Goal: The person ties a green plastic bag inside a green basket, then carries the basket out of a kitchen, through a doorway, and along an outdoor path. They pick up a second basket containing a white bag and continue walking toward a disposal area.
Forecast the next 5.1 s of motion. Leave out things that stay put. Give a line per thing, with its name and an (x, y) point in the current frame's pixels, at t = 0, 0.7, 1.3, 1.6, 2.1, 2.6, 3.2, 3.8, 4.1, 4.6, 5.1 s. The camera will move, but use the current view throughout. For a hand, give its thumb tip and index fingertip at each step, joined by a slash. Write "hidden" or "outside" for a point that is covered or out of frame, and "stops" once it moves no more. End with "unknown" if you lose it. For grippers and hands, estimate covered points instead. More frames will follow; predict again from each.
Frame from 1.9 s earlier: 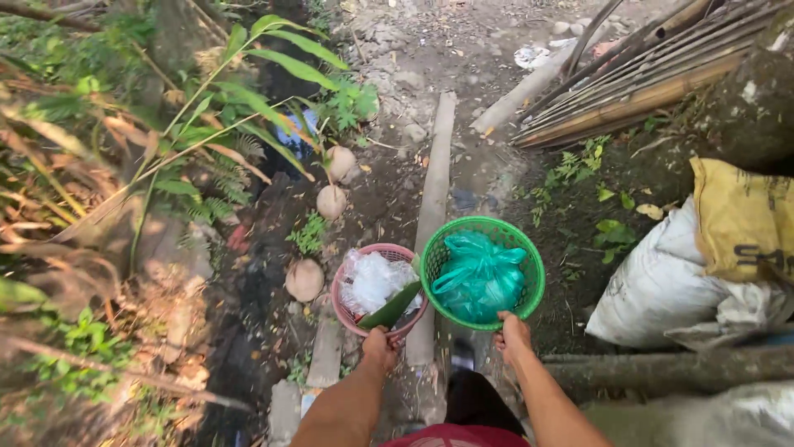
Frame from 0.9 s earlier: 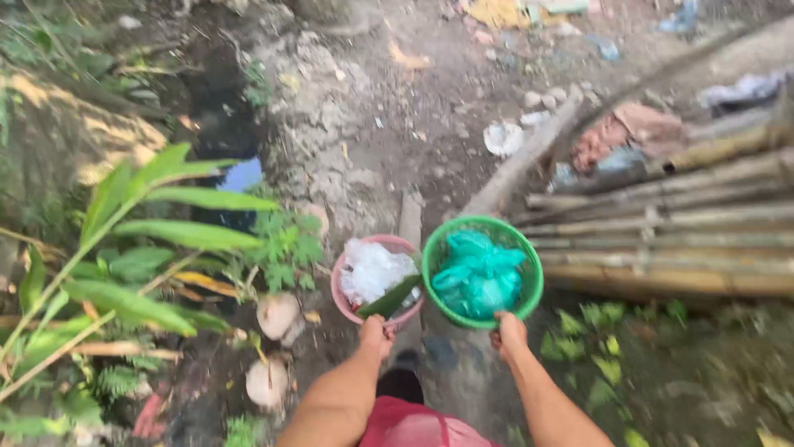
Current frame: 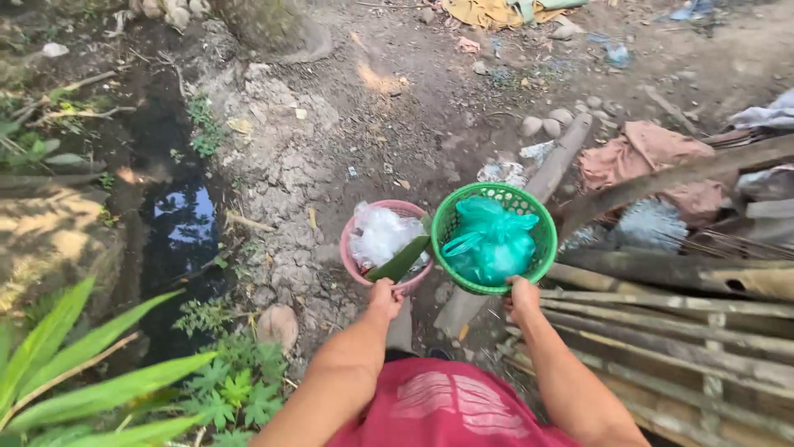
green basket with tied green bag: (494, 238) (517, 100) (544, 186) (569, 320) (529, 422) (522, 414) (524, 372) (531, 350) (526, 334) (527, 295) (524, 266)
pink basket with white bag and leaf: (387, 246) (430, 107) (453, 178) (447, 302) (404, 408) (401, 394) (411, 367) (424, 333) (422, 318) (425, 290) (431, 269)
left hand: (388, 279)/(387, 278) (425, 136)/(426, 138) (448, 200)/(448, 202) (447, 341)/(445, 340) (413, 443)/(410, 440) (406, 433)/(403, 429) (409, 408)/(406, 405) (414, 369)/(416, 367) (413, 349)/(414, 350) (420, 318)/(419, 318) (426, 293)/(426, 295)
right hand: (508, 277)/(510, 282) (522, 133)/(522, 137) (547, 219)/(545, 222) (582, 369)/(578, 369) outside outside (540, 416)/(541, 421) (541, 392)/(539, 398) (537, 376)/(537, 383) (538, 334)/(538, 341) (535, 302)/(537, 308)

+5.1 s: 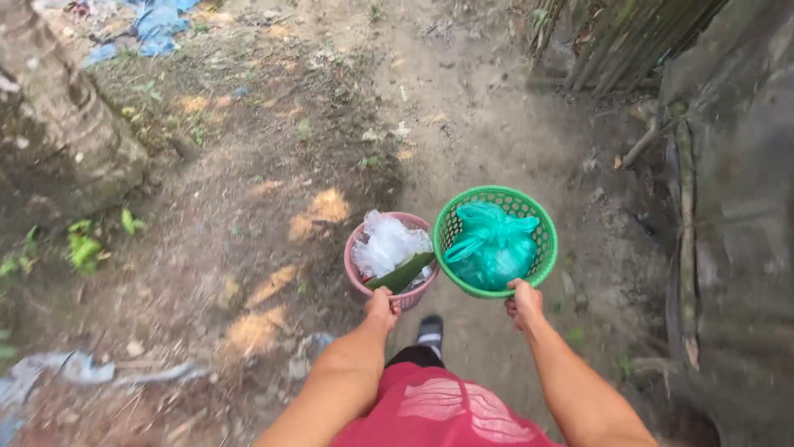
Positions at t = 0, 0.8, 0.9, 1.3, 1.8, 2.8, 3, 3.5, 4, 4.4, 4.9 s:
green basket with tied green bag: (495, 242) (507, 259) (504, 257) (514, 252) (518, 242) (495, 252) (497, 259) (507, 257) (501, 257) (506, 256) (506, 252)
pink basket with white bag and leaf: (392, 260) (403, 264) (402, 264) (409, 259) (414, 254) (397, 269) (401, 272) (408, 261) (403, 268) (411, 270) (410, 263)
left hand: (389, 287)/(389, 289) (401, 290)/(399, 291) (403, 291)/(400, 293) (411, 286)/(410, 290) (413, 283)/(409, 287) (395, 293)/(396, 297) (402, 297)/(400, 303) (407, 287)/(404, 290) (403, 294)/(400, 297) (408, 292)/(406, 295) (408, 284)/(407, 288)
right hand: (511, 282)/(515, 290) (521, 297)/(525, 302) (522, 294)/(526, 300) (530, 288)/(535, 293) (536, 282)/(540, 289) (512, 287)/(515, 293) (513, 295)/(515, 301) (519, 295)/(523, 303) (518, 292)/(523, 298) stops

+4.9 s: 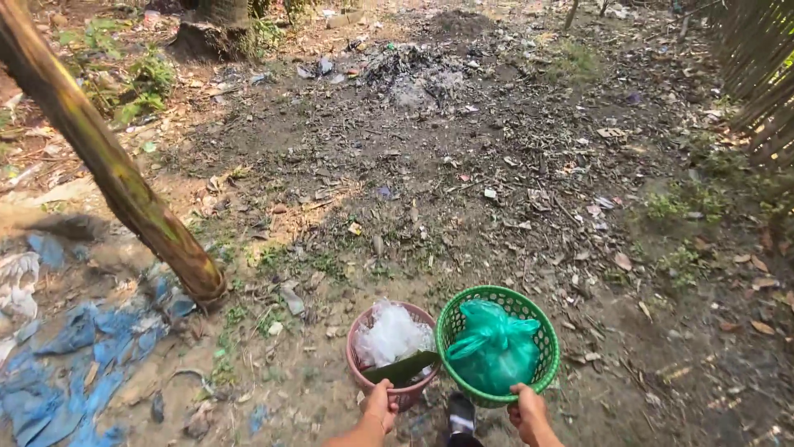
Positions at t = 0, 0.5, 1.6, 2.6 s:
green basket with tied green bag: (498, 345) (484, 357) stops
pink basket with white bag and leaf: (395, 354) (383, 366) (382, 355) (382, 355)
left hand: (391, 379)/(390, 384) (379, 386)/(378, 393) (376, 379)/(376, 382) (373, 381)/(370, 391)
right hand: (514, 386)/(518, 395) (499, 394)/(502, 403) (499, 389)/(501, 397) (502, 393)/(505, 402)

